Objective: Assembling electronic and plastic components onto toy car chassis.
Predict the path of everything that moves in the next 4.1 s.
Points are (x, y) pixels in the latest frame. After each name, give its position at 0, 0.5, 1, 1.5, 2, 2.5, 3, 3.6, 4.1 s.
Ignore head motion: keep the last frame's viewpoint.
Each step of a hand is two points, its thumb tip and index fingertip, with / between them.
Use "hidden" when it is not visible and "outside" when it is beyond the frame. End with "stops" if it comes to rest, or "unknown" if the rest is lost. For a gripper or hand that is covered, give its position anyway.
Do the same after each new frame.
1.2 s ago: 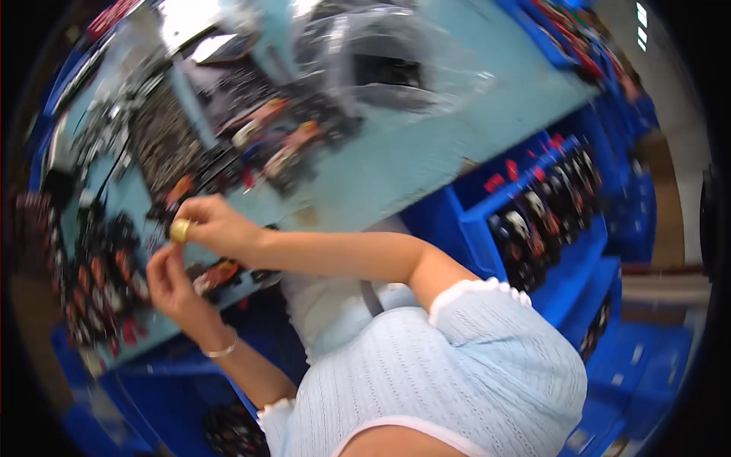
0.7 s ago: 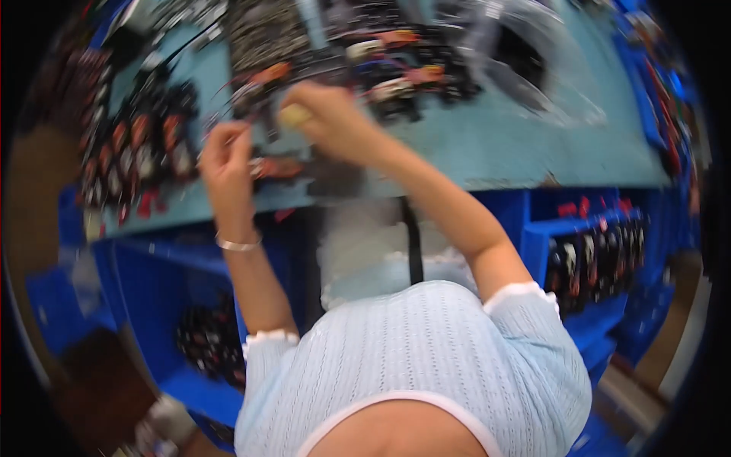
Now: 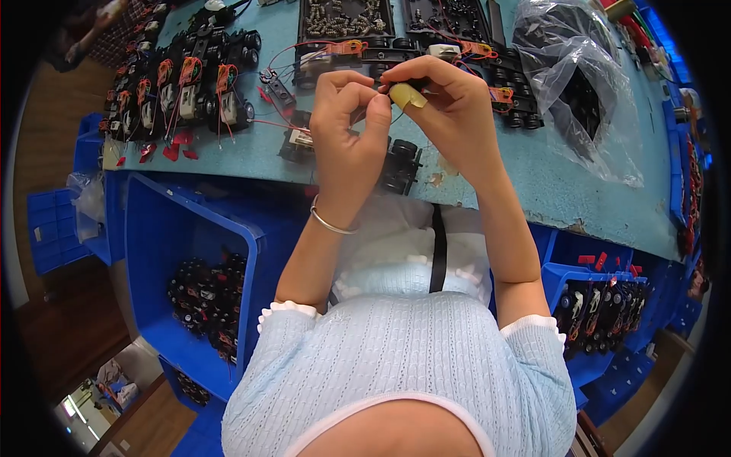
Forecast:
black toy car chassis with wheels, motor and orange circuit board: (352, 153) (352, 153) (352, 153) (352, 153) (352, 153) (352, 153) (352, 153) (369, 139) (372, 140)
long black plastic cover plate with thin wires: (391, 88) (395, 92) (410, 94) (377, 108) (367, 112) (387, 112) (354, 212) (382, 189) (388, 198)
small black plastic piece: hidden hidden hidden hidden hidden hidden hidden (575, 88) (421, 129)
left hand: (386, 103)/(382, 107) (390, 105)/(379, 111) (393, 108)/(381, 116) (331, 117)/(327, 130) (332, 107)/(342, 116) (356, 115)/(355, 111) (334, 183)/(336, 179) (349, 172)/(350, 167) (355, 174)/(356, 170)
right hand: (399, 95)/(385, 74) (410, 94)/(395, 73) (405, 106)/(391, 74) (406, 114)/(385, 85) (389, 116)/(372, 89) (406, 129)/(400, 104) (577, 111)/(571, 101) (581, 96)/(575, 83) (407, 126)/(419, 120)

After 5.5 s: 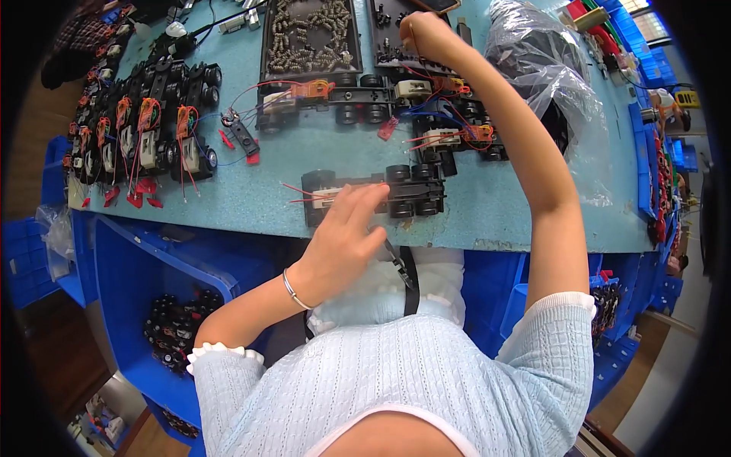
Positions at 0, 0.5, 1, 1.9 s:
long black plastic cover plate with thin wires: (395, 258) (401, 257) (411, 240) (392, 188)
left hand: (364, 243)/(367, 234) (368, 238)/(367, 228) (367, 228)/(368, 223) (371, 195)/(366, 194)
right hand: (409, 40)/(404, 35) (416, 190)/(407, 182) (424, 203)/(409, 179) (429, 196)/(408, 180)

